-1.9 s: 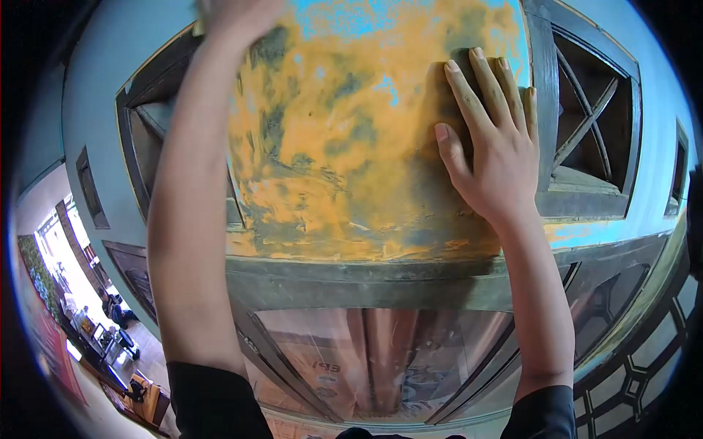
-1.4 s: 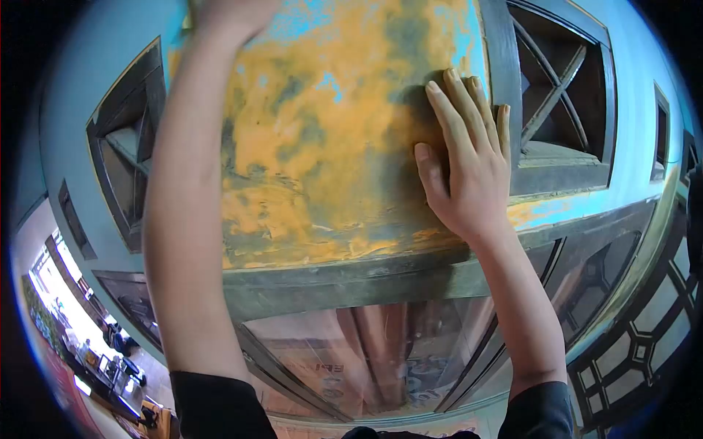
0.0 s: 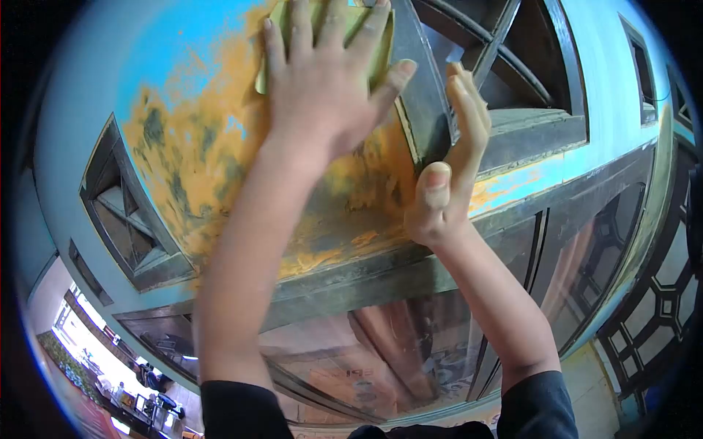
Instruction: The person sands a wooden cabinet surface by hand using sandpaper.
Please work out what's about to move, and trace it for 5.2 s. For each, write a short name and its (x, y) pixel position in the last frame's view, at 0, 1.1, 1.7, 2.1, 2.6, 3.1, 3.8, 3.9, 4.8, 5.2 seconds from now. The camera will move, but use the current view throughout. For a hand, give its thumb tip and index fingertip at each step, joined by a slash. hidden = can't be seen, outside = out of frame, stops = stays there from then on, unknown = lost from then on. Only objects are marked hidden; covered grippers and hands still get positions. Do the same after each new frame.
yellow-green sandpaper sheet: (325, 46) (176, 100) (191, 209) (217, 285) (175, 298) (176, 301) (186, 296) (194, 291) (225, 232) (169, 167)
left hand: (411, 56)/outside (217, 108)/(213, 60) (232, 218)/(211, 176) (242, 300)/(230, 273) (214, 308)/(187, 281) (196, 311)/(186, 286) (208, 311)/(199, 285) (216, 311)/(207, 282) (179, 312)/(187, 292) (190, 277)/(173, 249)
right hand: (419, 174)/(443, 77) (363, 158)/(365, 102) (354, 234)/(340, 191) (365, 265)/(367, 225) (361, 269)/(371, 229) (299, 275)/(297, 230) (245, 253)/(245, 203) (245, 255)/(247, 206) (238, 285)/(218, 245) (197, 234)/(181, 186)

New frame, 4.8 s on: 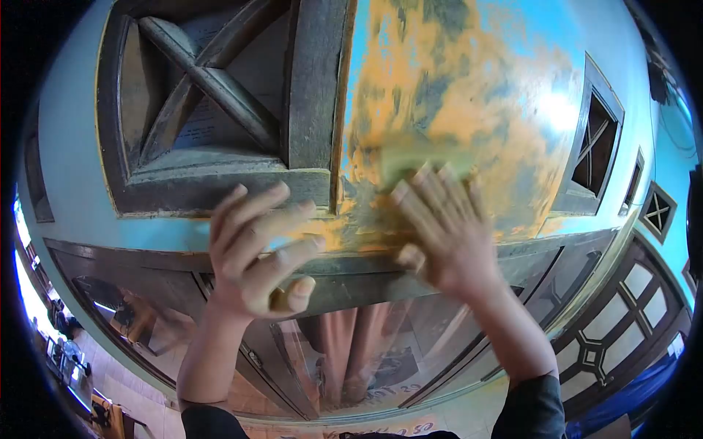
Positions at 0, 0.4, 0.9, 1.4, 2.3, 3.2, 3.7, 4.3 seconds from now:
yellow-green sandpaper sheet: (426, 176) (473, 74) (396, 161) (471, 73) (517, 97) (543, 109) (527, 63) (500, 10)
left hand: (317, 276)/(316, 240) (313, 216)/(297, 158) (317, 222)/(306, 163) (316, 224)/(308, 162) (389, 200)/(405, 134) (476, 66)/(492, 29) (450, 9)/outside outside
right hand: (396, 245)/(397, 187) (408, 161)/(422, 92) (358, 251)/(347, 183) (410, 154)/(414, 86) (491, 155)/(489, 112) (507, 119)/(528, 65) (554, 7)/outside (483, 15)/outside

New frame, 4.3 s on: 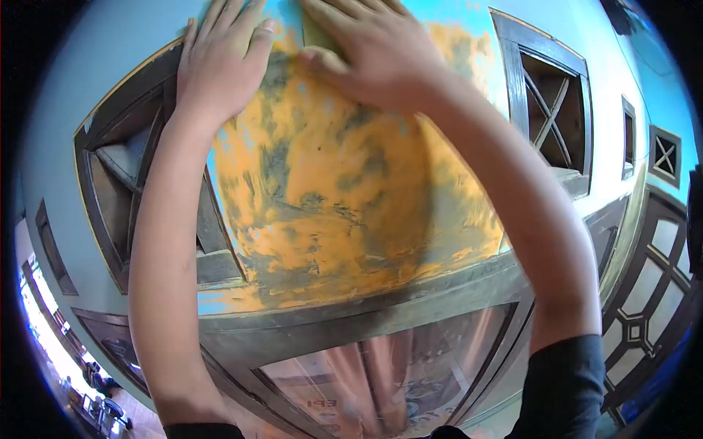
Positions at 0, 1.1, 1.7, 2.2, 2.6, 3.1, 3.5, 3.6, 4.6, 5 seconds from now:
yellow-green sandpaper sheet: (332, 27) (358, 30) (353, 49) (349, 67) (342, 63) (460, 113) (388, 223) (381, 239) (396, 213) (473, 206)
left hand: (269, 18)/outside (271, 20)/outside (268, 32)/outside (267, 40)/outside unknown
right hand: (312, 47)/outside (340, 44)/outside outside (335, 82)/(310, 17) (338, 66)/(308, 3) (435, 132)/(437, 75) (387, 240)/(361, 191) (381, 263)/(347, 221) (379, 245)/(353, 199) (435, 232)/(452, 183)

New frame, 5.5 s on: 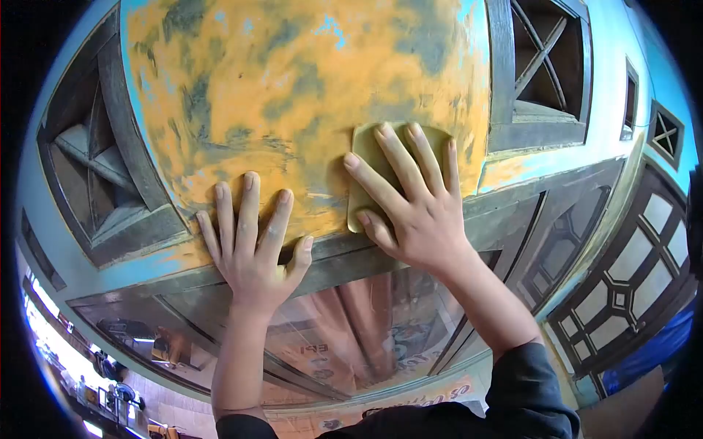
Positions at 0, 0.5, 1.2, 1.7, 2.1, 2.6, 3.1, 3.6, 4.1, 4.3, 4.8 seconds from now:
yellow-green sandpaper sheet: (398, 173) (393, 110) (340, 145) (275, 145) (263, 170) (214, 171) (213, 189) (193, 168) (226, 197) (235, 165) (323, 139)
left hand: (302, 235)/(281, 189) (303, 233)/(281, 186) (243, 176)/(225, 109) (234, 227)/(215, 173) (203, 222)/(175, 167) (194, 233)/(161, 169) (183, 226)/(158, 171) (184, 225)/(160, 171) (183, 223)/(161, 171) (190, 225)/(161, 171) (255, 201)/(219, 132)
right hand: (362, 213)/(344, 159) (355, 163)/(340, 101) (308, 194)/(287, 132) (253, 196)/(220, 137) (243, 214)/(212, 160) (209, 214)/(171, 161) (211, 224)/(172, 177) (195, 212)/(156, 164) (222, 235)/(186, 189) (228, 209)/(192, 158) (303, 187)/(267, 127)

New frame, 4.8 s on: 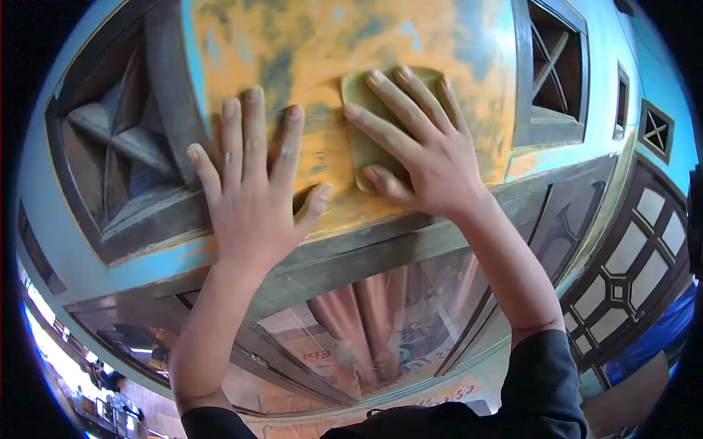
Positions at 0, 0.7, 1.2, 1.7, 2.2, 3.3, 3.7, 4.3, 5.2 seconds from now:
yellow-green sandpaper sheet: (398, 125) (482, 105) (447, 106) (427, 113) (449, 89) (488, 98) (492, 89) (489, 66) (491, 1)
right hand: (371, 170)/(348, 108) (459, 139)/(459, 84) (441, 155)/(451, 113) (512, 120)/(520, 92) (503, 130)/(511, 86) (521, 136)/(529, 102) (519, 136)/(529, 102) (520, 138)/(530, 102) (526, 70)/(534, 39)

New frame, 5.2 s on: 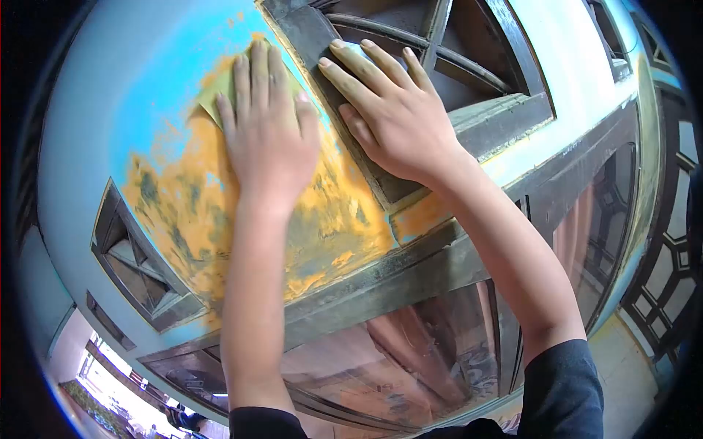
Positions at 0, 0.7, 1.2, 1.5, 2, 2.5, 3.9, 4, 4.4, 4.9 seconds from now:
yellow-green sandpaper sheet: (247, 88) (222, 67) (211, 86) (200, 136) (176, 223) (224, 283) (261, 290) (231, 278) (231, 271) (235, 252)
left hand: (300, 99)/(276, 51) (271, 62)/(245, 24) (253, 96)/(236, 49) (240, 148)/(222, 101) (213, 227)/(181, 191) (257, 295)/(231, 259) (289, 304)/(272, 268) (261, 291)/(238, 253) (267, 285)/(240, 249) (277, 263)/(248, 226)
right hand: (348, 109)/(331, 64) (299, 44)/outside (302, 48)/(291, 4) (300, 50)/(290, 7) (269, 158)/(241, 116) (294, 257)/(273, 219) (329, 285)/(313, 253) (331, 284)/(317, 250) (333, 286)/(316, 256) (272, 201)/(246, 164)

